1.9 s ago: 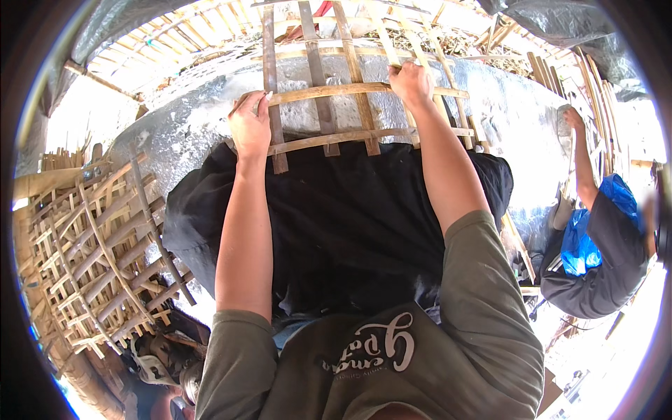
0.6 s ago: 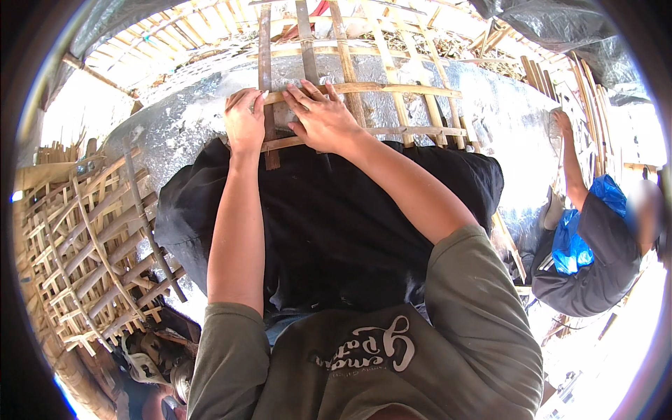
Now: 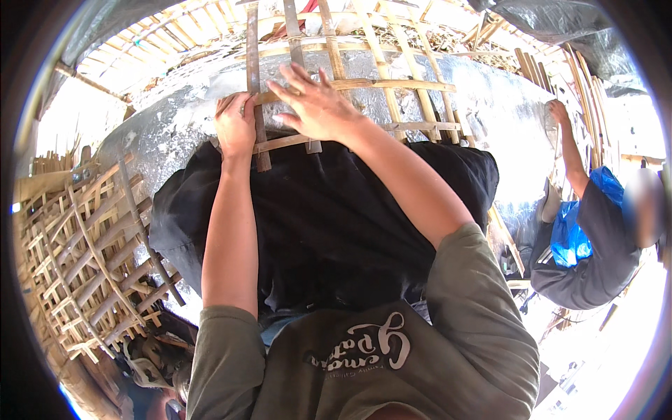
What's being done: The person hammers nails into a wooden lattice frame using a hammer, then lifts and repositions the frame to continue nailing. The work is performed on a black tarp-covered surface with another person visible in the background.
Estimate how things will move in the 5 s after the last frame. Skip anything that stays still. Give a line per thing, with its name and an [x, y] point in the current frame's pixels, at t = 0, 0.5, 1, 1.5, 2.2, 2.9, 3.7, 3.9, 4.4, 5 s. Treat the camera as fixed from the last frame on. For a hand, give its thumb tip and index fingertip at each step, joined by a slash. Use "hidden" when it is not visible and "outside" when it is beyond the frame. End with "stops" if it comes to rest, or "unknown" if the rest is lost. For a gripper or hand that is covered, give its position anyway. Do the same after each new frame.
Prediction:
claw hammer with wooden handle: hidden hidden [484, 184] [484, 184] [484, 184] [484, 184] [489, 190] [499, 193] [565, 137] [305, 85]
bamboo lattice frame: [339, 71] [338, 71] [329, 70] [329, 62] [325, 59] [322, 59] [336, 70] stops
left hand: [253, 97]/[250, 95] [248, 97]/[245, 94] [244, 95]/[238, 95] [243, 94]/[237, 92] [241, 94]/[237, 93] [237, 98]/[234, 96] [247, 96]/[245, 97] [249, 96]/[248, 95] [252, 95]/[249, 95] [256, 94]/[253, 95]
right hand: [278, 113]/[273, 81] [505, 141]/[509, 132] [420, 233]/[462, 196] [420, 236]/[461, 199] [410, 250]/[448, 207] [398, 249]/[428, 208] [490, 196]/[496, 194] [505, 201]/[509, 200] [535, 163]/[544, 161] [306, 90]/[305, 80]

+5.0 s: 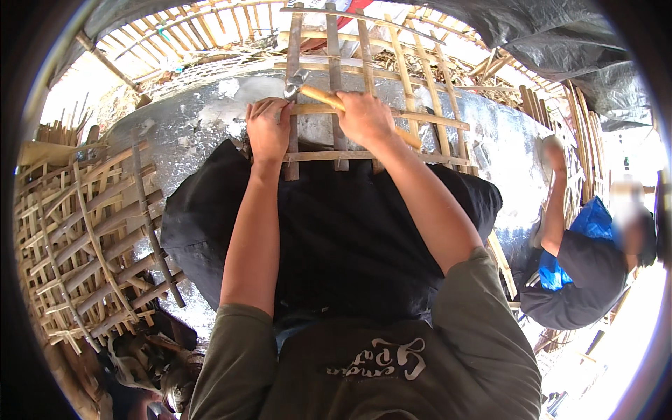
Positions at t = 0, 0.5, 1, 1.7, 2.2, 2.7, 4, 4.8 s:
claw hammer with wooden handle: [336, 103] [330, 118] [331, 116] [331, 113] [355, 86] [336, 99] [331, 101] [318, 113]
right hand: [340, 108]/[338, 98] [329, 120]/[330, 101] [330, 120]/[330, 103] [330, 119]/[330, 103] [346, 90]/[345, 81] [336, 110]/[340, 107] [331, 117]/[334, 105] [326, 121]/[326, 107]

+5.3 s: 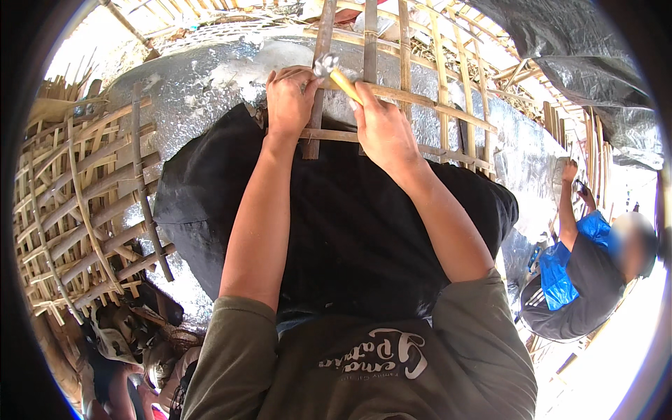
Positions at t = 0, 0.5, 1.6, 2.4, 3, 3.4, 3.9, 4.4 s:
claw hammer with wooden handle: [351, 91] [375, 69] [387, 75] [392, 93] [383, 77] [374, 81] [373, 83] [378, 86]
left hand: [318, 79]/[315, 76] [319, 78]/[317, 76] [320, 79]/[317, 78] [317, 79]/[314, 75] [318, 79]/[316, 75] [317, 82]/[315, 69] [309, 88]/[305, 71] [305, 83]/[290, 88]
right hand: [358, 106]/[360, 87] [366, 84]/[374, 74] [373, 80]/[384, 73] [380, 78]/[389, 81] [358, 71]/[387, 67] [355, 73]/[372, 68] [369, 75]/[373, 71] [365, 73]/[374, 70]

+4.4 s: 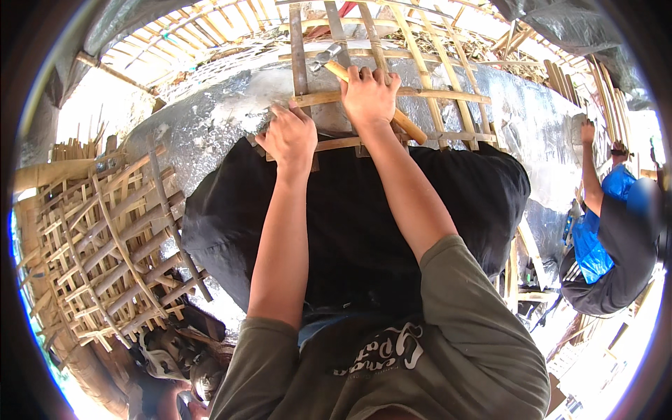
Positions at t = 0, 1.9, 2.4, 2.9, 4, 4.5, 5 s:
claw hammer with wooden handle: [362, 89] [353, 124] [344, 118] [332, 118] [320, 100] [322, 112] [333, 92]
left hand: [293, 105]/[282, 113] [296, 104]/[300, 114] stops
right hand: [346, 81]/[355, 76] [338, 119]/[345, 117] [334, 117]/[343, 111] [329, 119]/[339, 112] [325, 117]/[330, 101] [329, 130]/[334, 113] [329, 112]/[337, 99]

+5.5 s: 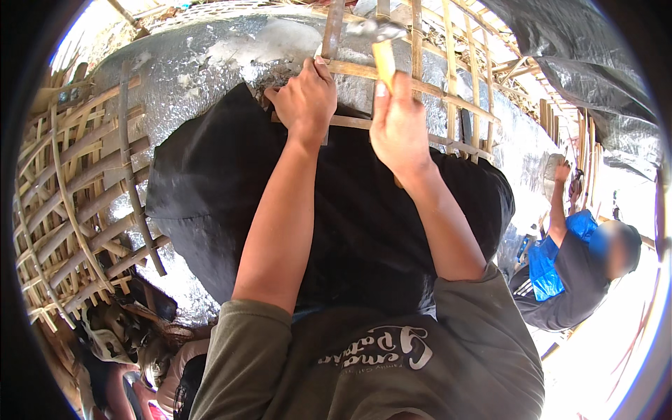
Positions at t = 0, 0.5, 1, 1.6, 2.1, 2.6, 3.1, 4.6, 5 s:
claw hammer with wooden handle: [387, 78] [365, 81] [360, 83] [371, 85] [360, 81] [360, 85] [368, 88] [370, 82] [399, 70]
right hand: [374, 92]/[385, 83] [364, 98]/[373, 88] [362, 96]/[373, 84] [367, 94]/[378, 82] [361, 95]/[371, 83] [360, 88]/[370, 85] [366, 90]/[377, 89] [367, 85]/[377, 82] [374, 86]/[386, 81]

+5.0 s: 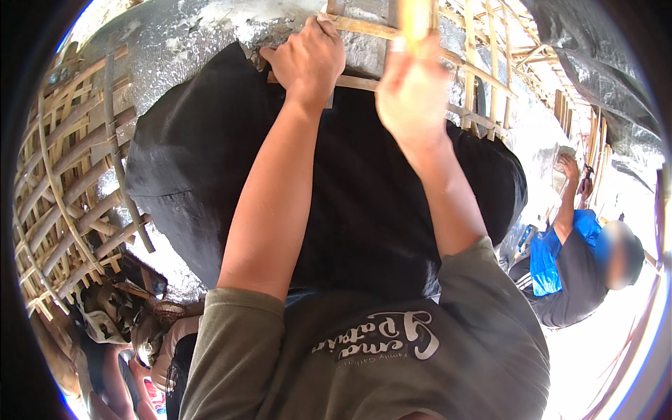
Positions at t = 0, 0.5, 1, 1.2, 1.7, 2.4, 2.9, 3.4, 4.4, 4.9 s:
claw hammer with wooden handle: [416, 37] [406, 36] [390, 36] [368, 50] [363, 49] [394, 30] [382, 31] [383, 40] [378, 32] [387, 11]
left hand: [320, 24]/[319, 40] [322, 23]/[320, 39] [320, 25]/[321, 42] [322, 25]/[320, 41] [320, 24]/[318, 40] [323, 23]/[319, 38] [322, 24]/[319, 37] [323, 24]/[308, 40] [316, 25]/[301, 39] [313, 26]/[297, 39]
right hand: [387, 51]/[400, 47] [377, 51]/[389, 45] [369, 57]/[383, 48] [369, 56]/[383, 50] [362, 60]/[379, 51] [372, 47]/[388, 43] [371, 53]/[385, 49] [375, 52]/[390, 49] [370, 49]/[385, 44] [373, 40]/[388, 40]

